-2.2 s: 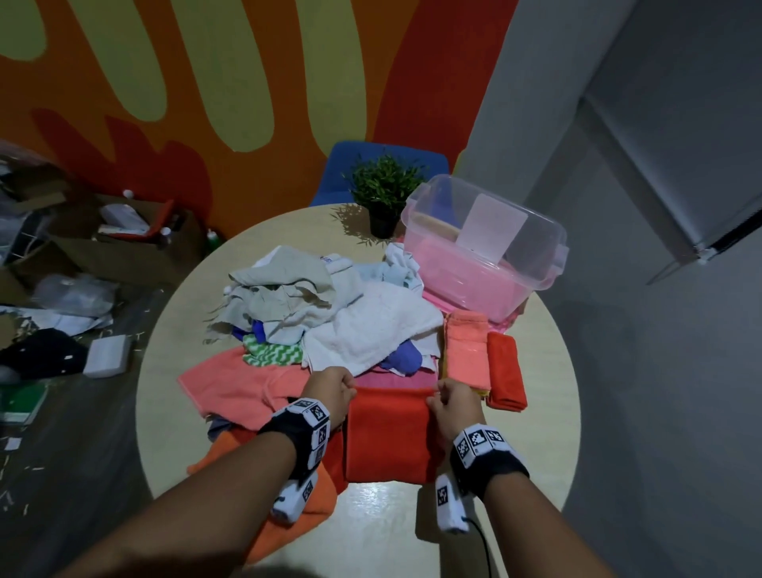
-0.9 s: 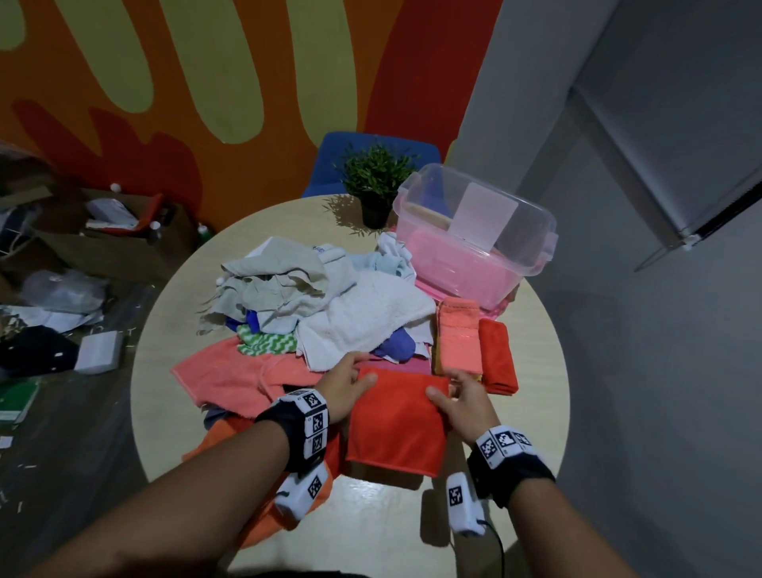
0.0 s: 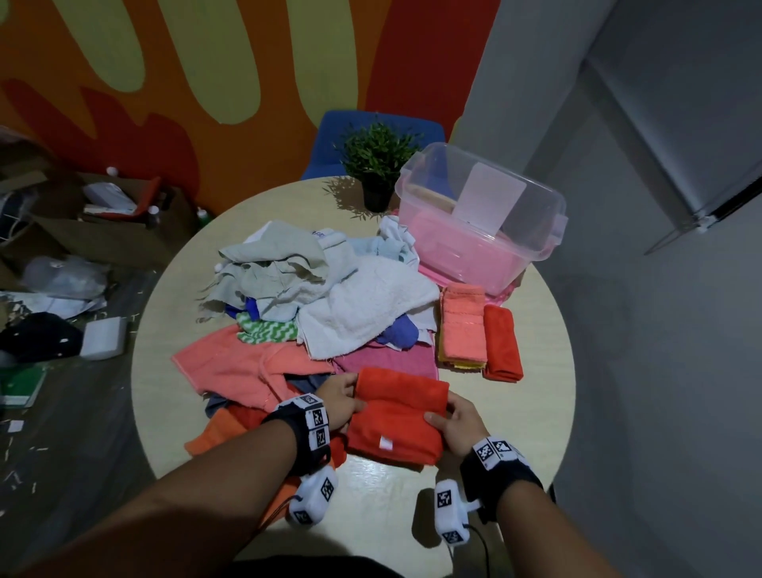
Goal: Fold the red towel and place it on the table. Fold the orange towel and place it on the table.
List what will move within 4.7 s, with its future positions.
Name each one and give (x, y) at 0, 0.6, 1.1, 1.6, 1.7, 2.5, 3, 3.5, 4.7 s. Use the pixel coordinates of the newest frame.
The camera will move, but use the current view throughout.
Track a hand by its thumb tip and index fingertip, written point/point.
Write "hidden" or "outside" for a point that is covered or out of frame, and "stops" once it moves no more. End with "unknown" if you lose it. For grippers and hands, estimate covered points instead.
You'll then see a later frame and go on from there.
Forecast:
red towel: (398, 415) (407, 401) (408, 398) (480, 360) (507, 347) (510, 334) (505, 338) stops
orange towel: (226, 439) (226, 439) (226, 439) (226, 439) (226, 439) (226, 439) (226, 439) (281, 482) (358, 392)
left hand: (364, 409)/(377, 386) (360, 387)/(379, 385) (396, 355)/(403, 336) (464, 335)/(462, 317) (468, 320)/(469, 307) (446, 357)/(469, 311) (439, 332)/(446, 330) (316, 446)/(335, 428) (349, 332)/(342, 325)
right hand: (428, 417)/(424, 397) (450, 412)/(434, 413) (409, 407)/(415, 363) (479, 382)/(471, 350) (506, 371)/(501, 326) (489, 372)/(489, 324) (492, 361)/(488, 321) (373, 435)/(375, 436) (403, 379)/(410, 371)

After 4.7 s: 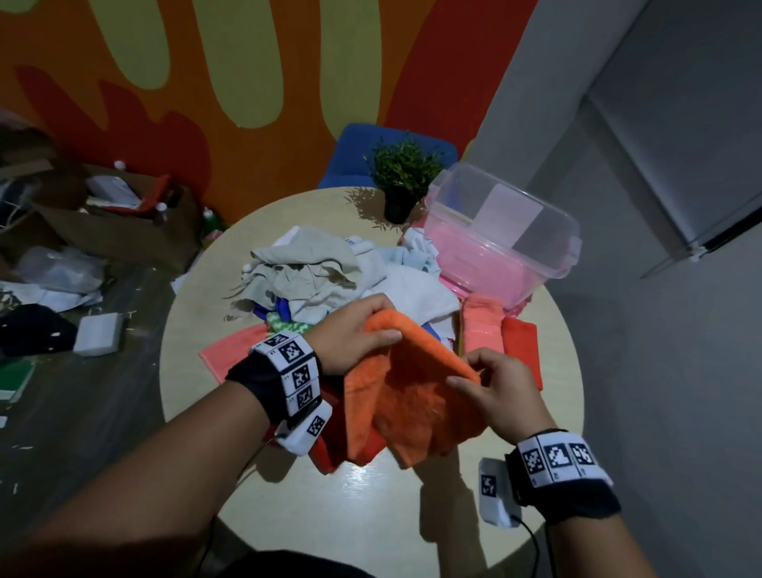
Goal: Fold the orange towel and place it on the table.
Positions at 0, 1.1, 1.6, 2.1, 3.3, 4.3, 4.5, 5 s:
orange towel: (407, 391) (452, 421) (442, 435) (440, 432) (505, 384) (449, 436) (450, 420) (436, 407)
left hand: (399, 334)/(393, 327) (377, 432)/(390, 435) (385, 390)/(383, 391) (370, 390)/(383, 382) (459, 326)/(474, 313) (404, 458)/(412, 439) (402, 428)/(390, 428) (395, 400)/(378, 395)
right hand: (446, 381)/(455, 373) (501, 439)/(505, 453) (494, 433)/(496, 431) (468, 443)/(487, 435) (518, 357)/(523, 354) (459, 458)/(454, 454) (455, 412)/(454, 399) (440, 408)/(452, 405)

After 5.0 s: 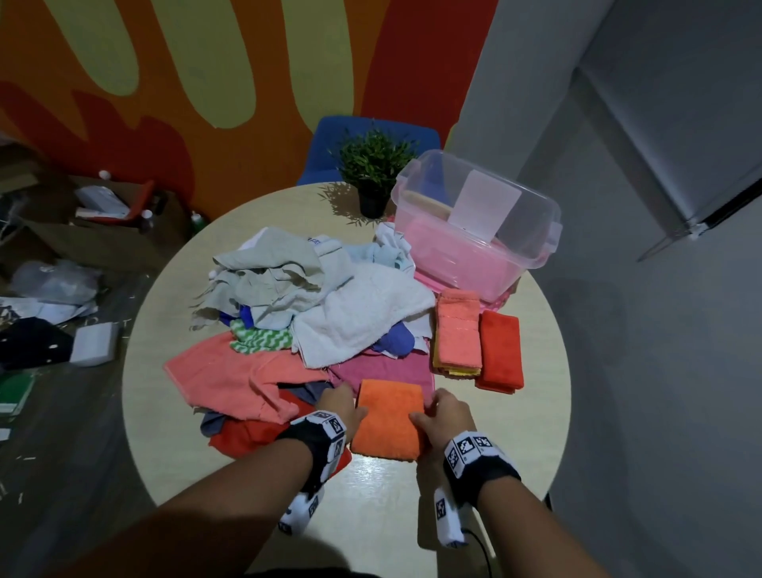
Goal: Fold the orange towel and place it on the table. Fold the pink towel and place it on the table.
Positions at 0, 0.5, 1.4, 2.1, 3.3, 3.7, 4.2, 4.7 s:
orange towel: (388, 418) (406, 426) (551, 427) (496, 459) stops
coral pink towel: (235, 377) (235, 377) (235, 377) (232, 372) (384, 328) (389, 318) (379, 357) (379, 413)
left hand: (366, 404)/(350, 400) (387, 410)/(390, 400) (426, 401)/(436, 404) (271, 380)/(242, 348) (290, 244)/(299, 239) (284, 232)/(293, 220) (286, 258)/(293, 264) (299, 276)/(302, 281)
right hand: (412, 412)/(425, 408) (406, 412)/(418, 406) (496, 412)/(498, 400) (426, 417)/(422, 414) (477, 301)/(489, 301) (512, 282)/(513, 281) (520, 305)/(509, 300) (503, 320)/(501, 320)

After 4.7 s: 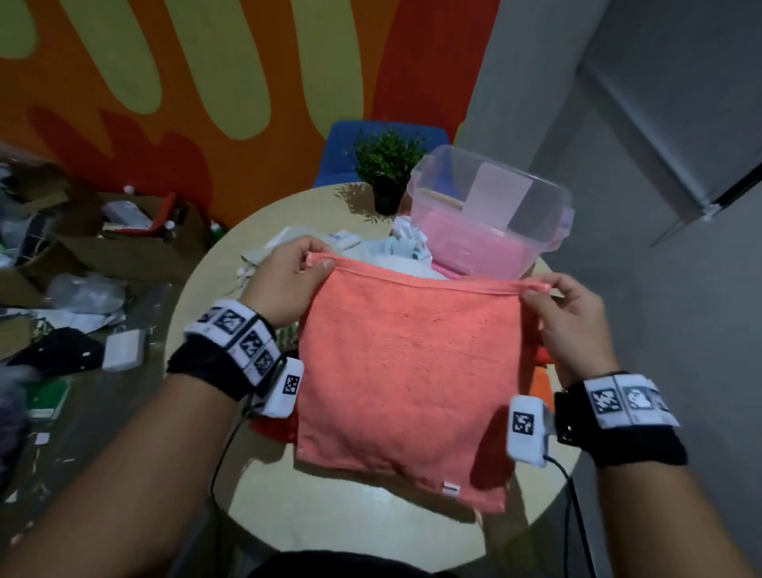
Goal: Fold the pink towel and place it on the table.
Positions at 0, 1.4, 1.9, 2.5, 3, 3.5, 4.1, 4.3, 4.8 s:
coral pink towel: (411, 381) (391, 430) (408, 406) (425, 303) (430, 320) (444, 329) (423, 415) (424, 422) (422, 431)
left hand: (331, 259)/(334, 263) (350, 369)/(352, 377) (440, 351)/(454, 312) (403, 255)/(405, 249) (389, 244)/(392, 238) (387, 259)/(394, 249) (392, 420)/(395, 409) (386, 460)/(392, 445) (397, 395)/(396, 384)
right hand: (523, 292)/(522, 290) (461, 413)/(459, 386) (429, 361)/(443, 339) (477, 299)/(495, 292) (504, 271)/(512, 255) (511, 281)/(512, 263) (467, 415)/(460, 409) (473, 456)/(465, 447) (454, 406)/(456, 387)

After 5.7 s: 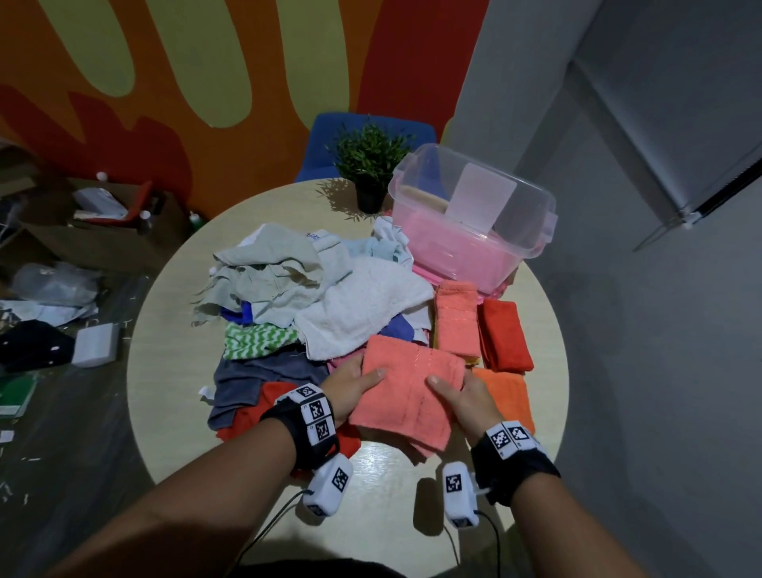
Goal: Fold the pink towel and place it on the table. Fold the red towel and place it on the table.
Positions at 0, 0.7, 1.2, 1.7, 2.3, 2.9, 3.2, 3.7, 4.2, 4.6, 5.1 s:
coral pink towel: (407, 390) (400, 395) (408, 389) (440, 364) (478, 287) (465, 289) (459, 299) (456, 311) stops
red towel: (268, 411) (268, 411) (268, 411) (268, 411) (268, 411) (268, 411) (268, 411) (317, 426) (315, 397) (292, 374) (320, 370)
left hand: (387, 371)/(390, 363) (363, 385)/(377, 372) (370, 375)/(379, 349) (420, 332)/(414, 313) (452, 325)/(443, 312) (423, 346)/(434, 345) (384, 352)/(403, 353) (323, 440)/(336, 413) (323, 369)/(326, 368) (346, 314)/(343, 273) (356, 315)/(367, 280)
right hand: (428, 379)/(431, 369) (438, 392)/(436, 378) (446, 400)/(443, 401) (430, 388)/(444, 338) (467, 323)/(472, 271) (427, 314)/(446, 278) (426, 314)/(443, 280) (398, 343)/(397, 345) (348, 405)/(345, 399) (366, 310)/(368, 319) (374, 288)/(377, 286)

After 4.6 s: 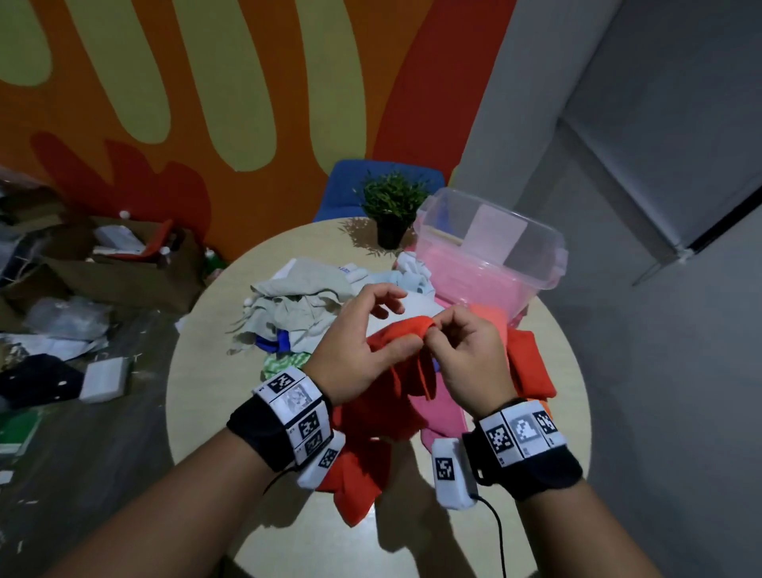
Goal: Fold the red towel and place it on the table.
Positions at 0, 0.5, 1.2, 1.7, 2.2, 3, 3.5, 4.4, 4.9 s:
red towel: (387, 381) (398, 377) (421, 362) (448, 352) (471, 361) (427, 421) (417, 465) (397, 472) (468, 396)
left hand: (413, 334)/(403, 298) (414, 336)/(425, 304) (357, 308)/(372, 302) (354, 276)/(363, 280) (352, 276)/(364, 277) (359, 330)/(358, 333) (339, 469)/(340, 471) (333, 418)/(336, 414) (404, 371)/(400, 346)
right hand: (426, 331)/(428, 339) (432, 312)/(436, 309) (496, 315)/(490, 296) (532, 297)/(532, 309) (556, 309)/(543, 318) (499, 364)/(496, 360) (487, 478)/(485, 487) (414, 428)/(404, 428) (438, 371)/(439, 322)

